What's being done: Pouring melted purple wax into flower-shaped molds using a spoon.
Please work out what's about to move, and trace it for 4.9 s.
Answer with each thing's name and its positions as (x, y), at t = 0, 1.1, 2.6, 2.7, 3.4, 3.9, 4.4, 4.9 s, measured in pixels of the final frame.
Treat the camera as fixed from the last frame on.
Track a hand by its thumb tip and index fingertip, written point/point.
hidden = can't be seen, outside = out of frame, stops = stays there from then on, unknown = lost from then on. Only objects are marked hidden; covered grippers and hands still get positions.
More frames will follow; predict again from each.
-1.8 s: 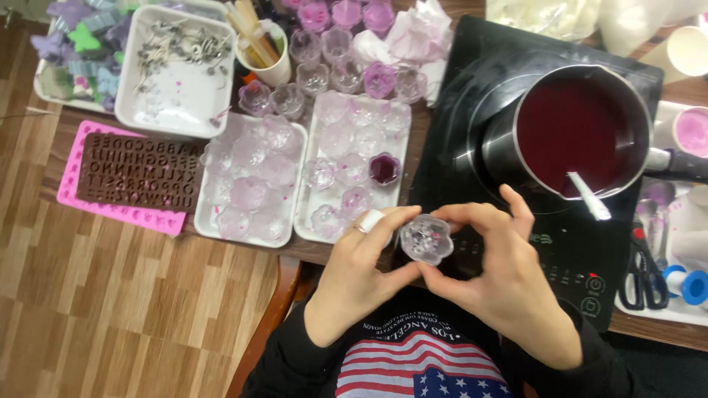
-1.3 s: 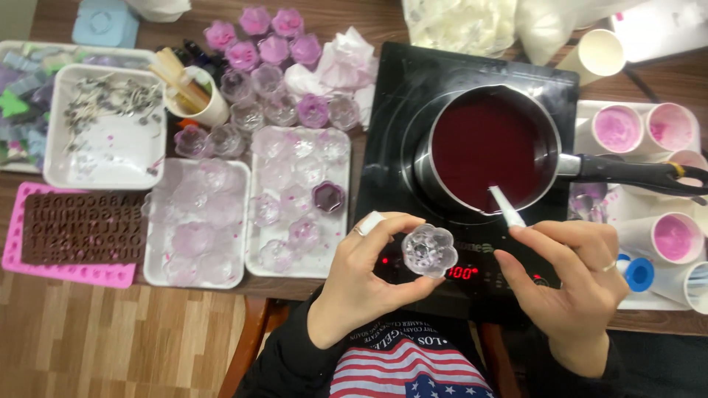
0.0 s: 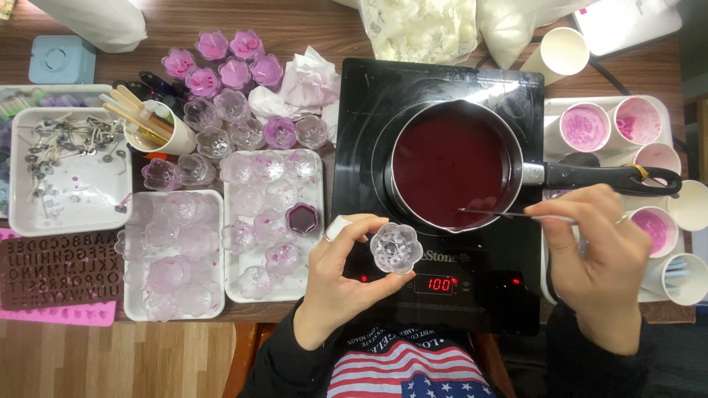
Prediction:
clear flower-shaped mold: (396, 248) (397, 244) (432, 186) (435, 182) (435, 190) (413, 199) (395, 204) (423, 199)
long metal spoon: (503, 214) (515, 182) hidden (548, 181) (527, 231) (522, 182) (499, 191) (537, 169)
left hand: (409, 272)/(386, 225) (412, 268)/(386, 220) (445, 213)/(420, 159) (451, 210)/(425, 154) (447, 220)/(421, 166) (427, 226)/(398, 175) (413, 231)/(382, 178) (436, 228)/(410, 169)
right hand: (539, 209)/(538, 209) (556, 183)/(552, 180) unknown

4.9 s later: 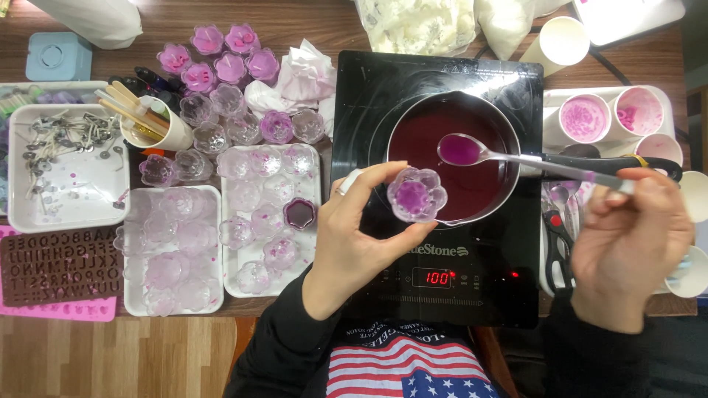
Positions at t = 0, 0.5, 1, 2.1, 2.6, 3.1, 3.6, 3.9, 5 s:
clear flower-shaped mold: (416, 195) (437, 181) (431, 190) (392, 208) (413, 199) (430, 190) (426, 190) (421, 194) (387, 201)
long metal spoon: (533, 164) (538, 183) (526, 226) (487, 184) (529, 160) (530, 188) (518, 235) (542, 197) (489, 182)
left hand: (429, 225)/(402, 164) (452, 213)/(410, 135) (442, 221)/(412, 153) (409, 235)/(380, 182) (428, 228)/(399, 168) (445, 217)/(401, 141) (437, 221)/(402, 147) (434, 222)/(406, 164) (405, 225)/(373, 171)
right hand: (645, 184)/(625, 189) (665, 208)/(645, 211) (675, 274)/(648, 257) (576, 189)/(558, 191) (641, 178)/(622, 187) (652, 201)/(631, 209) (665, 282)/(645, 263) (678, 223)/(649, 224) (578, 190)/(561, 192)

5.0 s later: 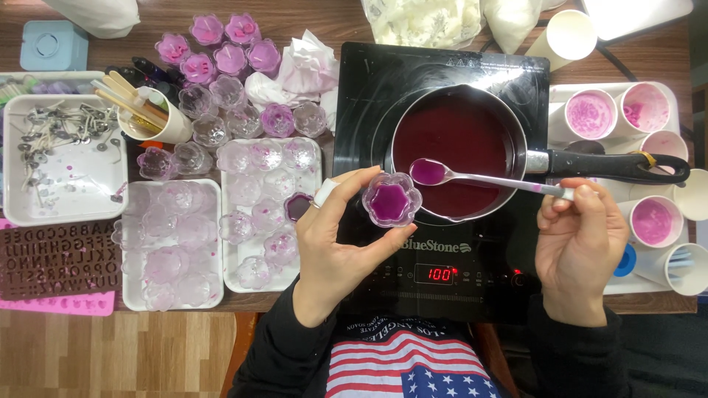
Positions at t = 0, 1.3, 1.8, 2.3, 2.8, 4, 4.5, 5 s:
clear flower-shaped mold: (392, 200) (434, 187) (425, 195) (394, 215) (400, 217) (426, 182) (407, 192) (388, 182)
long metal spoon: (494, 180) (537, 223) (540, 176) (502, 188) (499, 179) (522, 226) (532, 172) (500, 182)
left hand: (411, 225)/(378, 169) (447, 218)/(406, 139) (438, 228)/(405, 158) (410, 240)/(383, 187) (414, 240)/(389, 191) (442, 209)/(412, 144) (422, 221)/(390, 157) (402, 212)/(346, 150)
right hand: (586, 189)/(568, 191) (690, 277)/(665, 261) (655, 190)/(634, 200) (590, 196)/(572, 197) (594, 188)/(577, 192) (682, 294)/(647, 267) (645, 196)/(624, 205) (585, 185)/(568, 188)

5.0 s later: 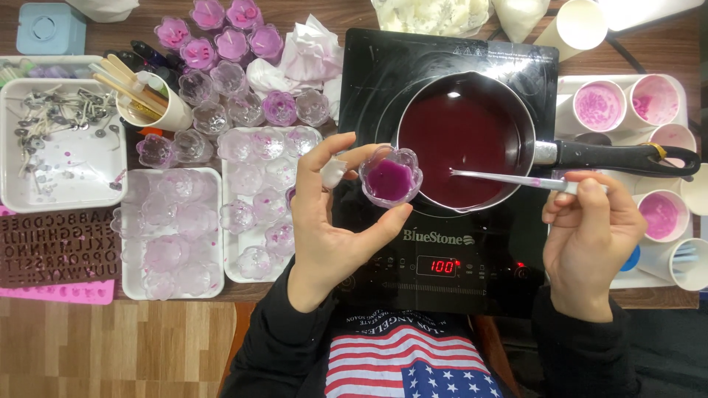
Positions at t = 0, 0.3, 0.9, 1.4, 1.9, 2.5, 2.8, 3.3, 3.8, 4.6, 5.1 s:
clear flower-shaped mold: (391, 177) (402, 183) (445, 180) (441, 177) (434, 186) (401, 203) (404, 204) (418, 192) (434, 174) (414, 183) (394, 184)
long metal spoon: (503, 178) (505, 167) (570, 160) (550, 201) (546, 185) (505, 175) (502, 179) (530, 157) (538, 169) (537, 165) (504, 177)
left hand: (405, 208)/(349, 143) (417, 213)/(362, 146) (455, 208)/(410, 133) (452, 203)/(403, 135) (447, 213)/(401, 141) (415, 230)/(374, 171) (416, 231)/(388, 178) (431, 220)/(393, 160) (448, 201)/(403, 131) (429, 210)/(377, 147) (412, 211)/(358, 151)
right hand: (591, 182)/(573, 185) (599, 182)/(585, 184) (701, 187)/(681, 199) (693, 246)/(665, 239) (684, 211)/(652, 220) (604, 190)/(586, 190) (592, 187)/(573, 188) (637, 176)/(622, 187) (671, 189)/(649, 196) (648, 187)/(630, 196) (590, 186)/(572, 187)

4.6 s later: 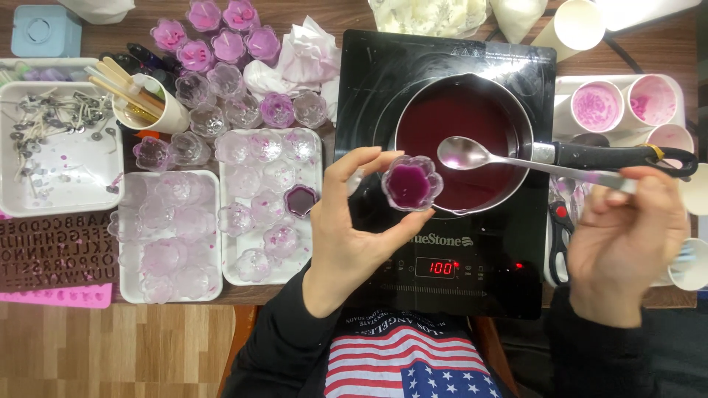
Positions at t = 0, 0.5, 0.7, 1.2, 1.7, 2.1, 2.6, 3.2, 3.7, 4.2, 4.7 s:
clear flower-shaped mold: (412, 184) (391, 185) (394, 185) (419, 185) (436, 176) (431, 178) (419, 184) (397, 188) (403, 188) (432, 177) (435, 179)
long metal spoon: (534, 166) (501, 177) (495, 173) (538, 153) (535, 183) (519, 222) (537, 168) (497, 179) (502, 168) (557, 149) (537, 188)
left hand: (426, 210)/(375, 148) (410, 212)/(356, 152) (411, 212)/(357, 152) (432, 214)/(384, 150) (447, 204)/(405, 133) (444, 207)/(401, 138) (431, 213)/(383, 148) (412, 215)/(360, 155) (420, 216)/(367, 153) (442, 206)/(402, 138) (448, 207)/(406, 136)
right hand: (644, 187)/(626, 196) (587, 186)/(569, 187) (587, 183)/(568, 185) (658, 173)/(636, 182) (668, 202)/(645, 209) (668, 275)/(649, 255) (646, 184)/(628, 191) (591, 191)/(571, 191) (597, 184)/(581, 187) (684, 172)/(662, 183) (669, 211)/(645, 217)

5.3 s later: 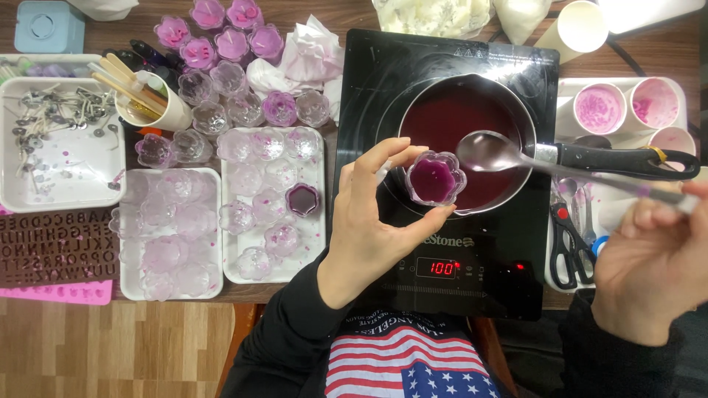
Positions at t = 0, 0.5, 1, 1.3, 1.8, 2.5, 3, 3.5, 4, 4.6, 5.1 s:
clear flower-shaped mold: (435, 178) (419, 179) (409, 178) (415, 178) (430, 175) (433, 177) (428, 181) (404, 181) (405, 182) (430, 175) (435, 176)
long metal spoon: (573, 174) (505, 170) (500, 170) (512, 159) (551, 157) (525, 222) (558, 152) (505, 168) (501, 165) (559, 146) (544, 184)
left hand: (445, 205)/(403, 138) (431, 207)/(384, 142) (424, 205)/(370, 145) (428, 206)/(377, 139) (443, 203)/(402, 131) (445, 207)/(404, 131) (441, 211)/(396, 138) (419, 210)/(368, 143) (419, 214)/(370, 145) (441, 205)/(399, 133) (447, 203)/(405, 130)
right hand: (701, 205)/(678, 212) (600, 178)/(583, 182) (588, 177)/(570, 178) (607, 176)/(594, 179) (680, 172)/(657, 184) (656, 277)/(653, 263) (667, 183)/(652, 187) (597, 178)/(581, 177) (594, 175)/(578, 175) (681, 161)/(663, 174) (684, 212)/(659, 215)

